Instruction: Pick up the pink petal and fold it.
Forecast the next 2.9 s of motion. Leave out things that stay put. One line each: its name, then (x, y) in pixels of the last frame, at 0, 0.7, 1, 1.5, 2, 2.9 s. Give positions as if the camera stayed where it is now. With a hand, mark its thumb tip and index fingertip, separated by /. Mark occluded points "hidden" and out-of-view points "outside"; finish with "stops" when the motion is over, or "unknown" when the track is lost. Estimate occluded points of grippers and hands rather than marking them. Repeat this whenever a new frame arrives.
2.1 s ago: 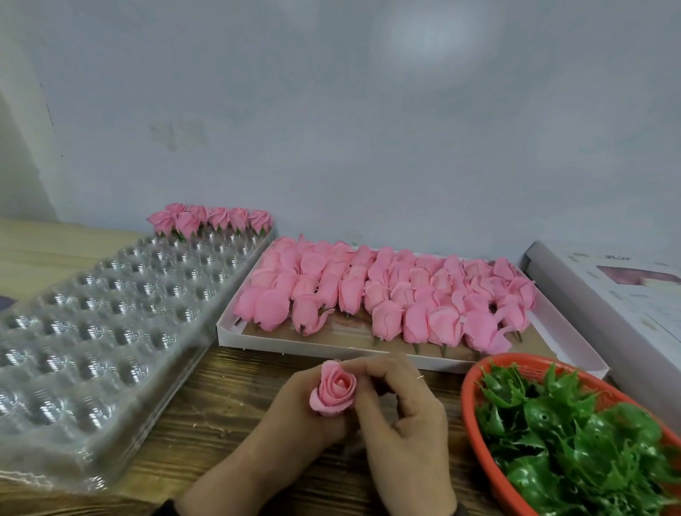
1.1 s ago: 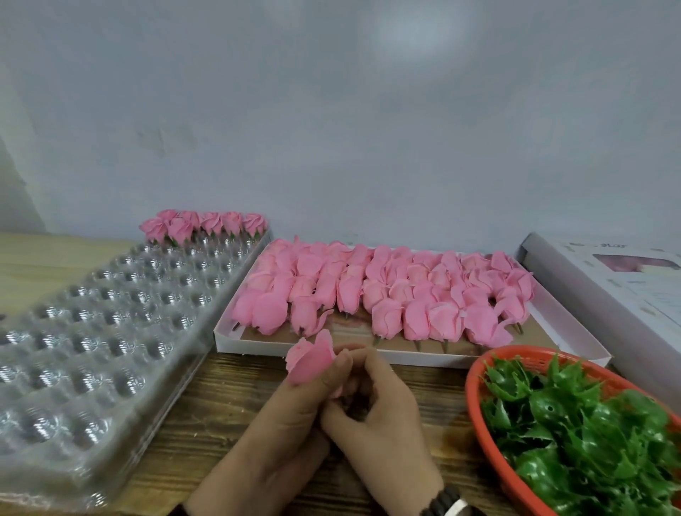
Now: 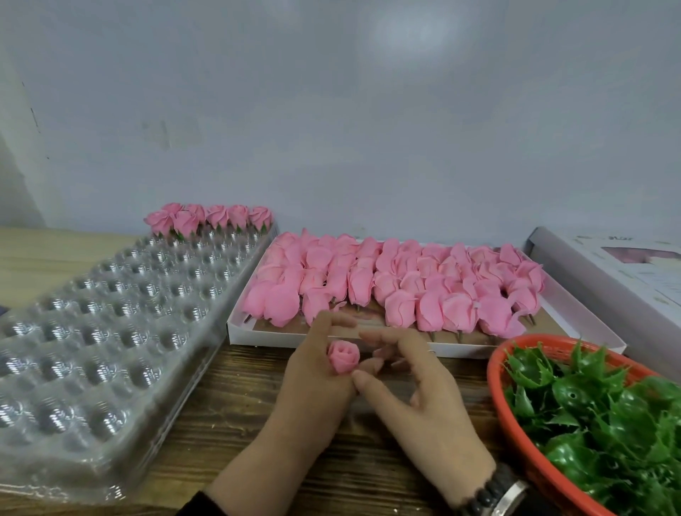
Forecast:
pink foam rose: (343, 356) (362, 378) (332, 350) (338, 354) (332, 350) (377, 357)
left hand: (377, 365)/(364, 334) (378, 388)/(381, 371) (383, 351)/(383, 355) (381, 343)/(392, 340) (373, 360)/(361, 362) (387, 381)/(379, 355)
right hand: (351, 376)/(352, 342) (358, 376)/(351, 379) (379, 353)/(380, 326) (339, 382)/(345, 365) (356, 366)/(361, 336) (381, 353)/(377, 350)

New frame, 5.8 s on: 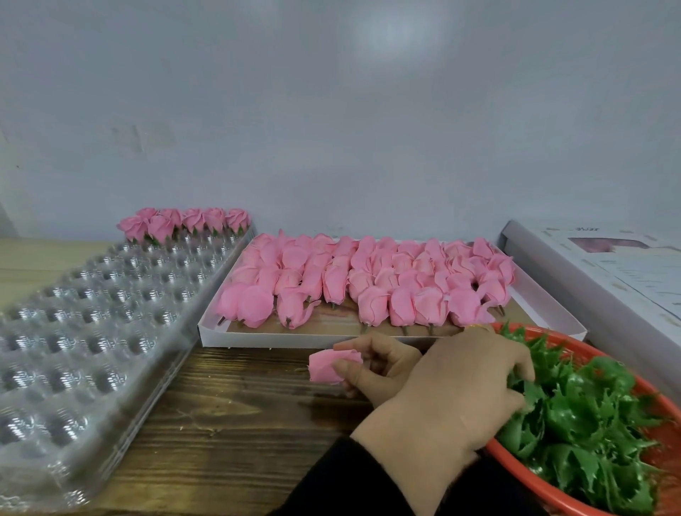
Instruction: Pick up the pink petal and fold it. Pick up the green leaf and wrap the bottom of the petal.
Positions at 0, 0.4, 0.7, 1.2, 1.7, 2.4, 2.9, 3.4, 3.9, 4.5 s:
pink foam rose: (334, 366) (335, 365) (338, 364) (342, 351) (329, 353) (335, 361) (324, 374) (283, 346) (279, 342) (269, 349)
green plastic leaf base: hidden hidden hidden (256, 348) (301, 352) (313, 357) (303, 378) (305, 376) (308, 374) (297, 373)
right hand: (340, 361)/(340, 350) (339, 359)/(339, 348) (341, 361)/(339, 354) (344, 351)/(344, 342) (330, 361)/(323, 349) (317, 363)/(307, 352) (315, 376)/(302, 369) (316, 362)/(324, 318) (292, 390)/(303, 364) (283, 397)/(294, 372)

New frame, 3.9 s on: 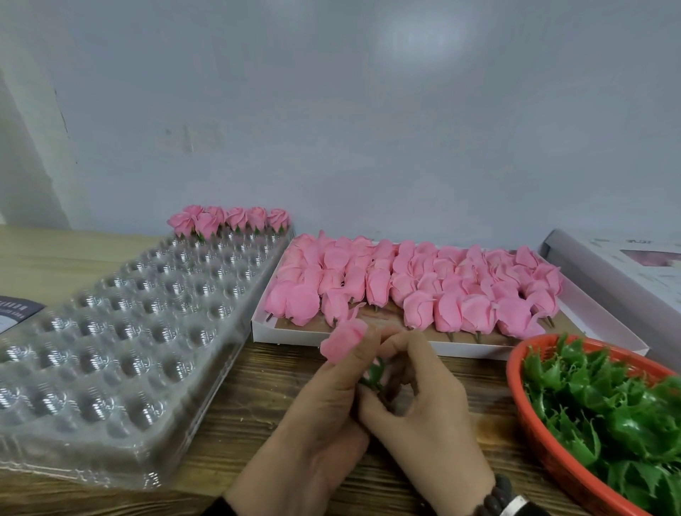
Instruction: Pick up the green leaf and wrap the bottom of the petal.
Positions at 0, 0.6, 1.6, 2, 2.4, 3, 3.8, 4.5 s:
pink foam rose: (345, 342) (330, 348) (343, 346) (346, 347) (364, 366) (371, 379) (376, 389) (371, 368)
green plastic leaf base: (373, 375) (358, 373) (374, 371) (379, 375) hidden hidden hidden hidden
left hand: (391, 329)/(407, 338) (357, 319)/(385, 331) (396, 338)/(402, 345) (396, 341)/(408, 344) (392, 371)/(399, 370) (397, 408)/(378, 350) (410, 382)/(429, 379) (407, 366)/(422, 378)
right hand: (353, 390)/(369, 365) (344, 396)/(359, 372) (345, 384)/(363, 372) (345, 389)/(363, 377) (359, 387)/(358, 324) (372, 383)/(369, 374) (366, 337)/(335, 347) (375, 353)/(352, 316)

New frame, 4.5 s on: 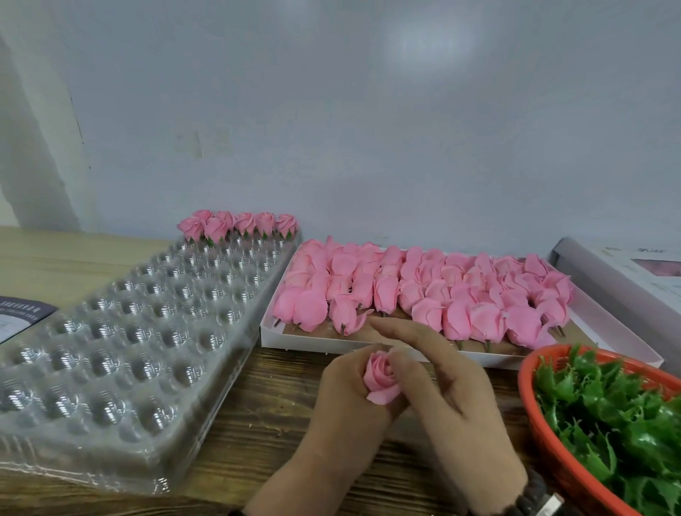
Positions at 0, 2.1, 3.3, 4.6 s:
pink foam rose: (382, 378) hidden (377, 381) (333, 350)
left hand: (417, 376)/(433, 389) (399, 374)/(417, 363) (414, 376)/(423, 388) (393, 337)/(385, 330)
right hand: (387, 363)/(362, 324) (363, 354)/(332, 355) (377, 358)/(352, 318) (339, 394)/(360, 356)

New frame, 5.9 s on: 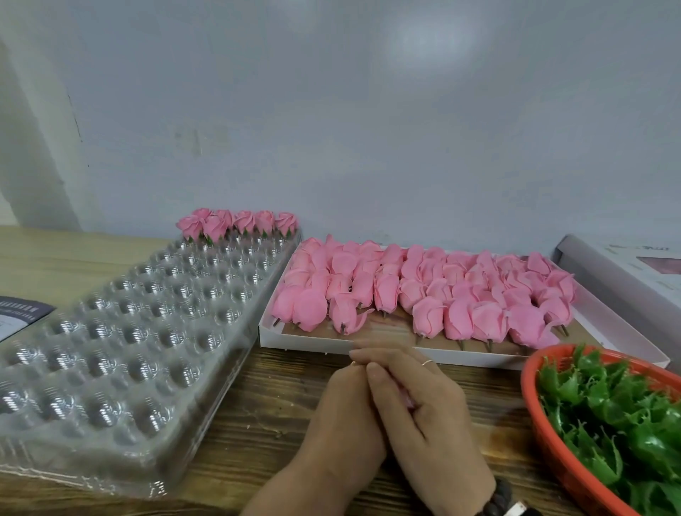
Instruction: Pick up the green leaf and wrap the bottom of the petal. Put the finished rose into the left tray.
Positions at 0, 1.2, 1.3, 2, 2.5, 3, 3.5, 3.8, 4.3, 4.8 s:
pink foam rose: (405, 398) (331, 352) (332, 352) (375, 334) (365, 332) (310, 293) hidden hidden hidden hidden
green plastic leaf base: hidden (362, 374) (364, 375) (399, 355) (384, 357) (329, 317) hidden hidden hidden hidden
left hand: (411, 391)/(433, 409) (360, 329)/(393, 330) (361, 331)/(394, 330) (395, 354)/(368, 351) (380, 349)/(361, 344) (323, 309)/(304, 311) unknown
right hand: (375, 362)/(343, 346) (348, 392)/(353, 359) (347, 393)/(353, 355) (369, 363)/(388, 342) (361, 373)/(377, 354) (326, 396)/(324, 394) unknown

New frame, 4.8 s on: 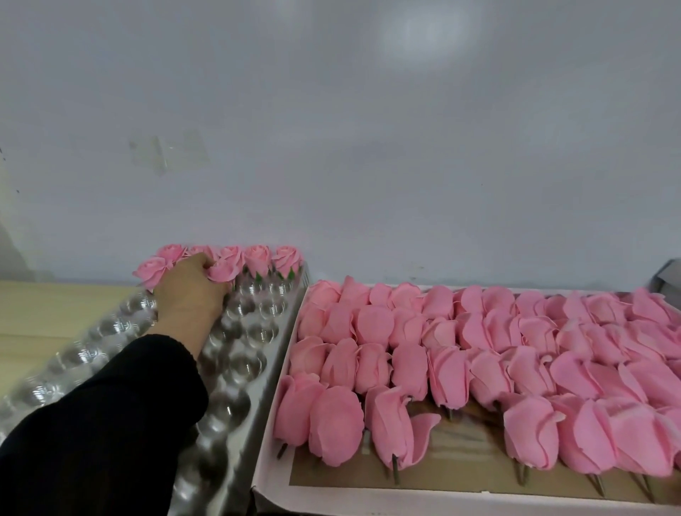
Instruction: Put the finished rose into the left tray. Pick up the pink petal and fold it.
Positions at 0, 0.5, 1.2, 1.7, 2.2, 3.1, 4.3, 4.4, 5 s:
pink foam rose: (395, 427) (395, 427) (395, 427) (395, 427) (395, 427) (433, 432) outside outside outside

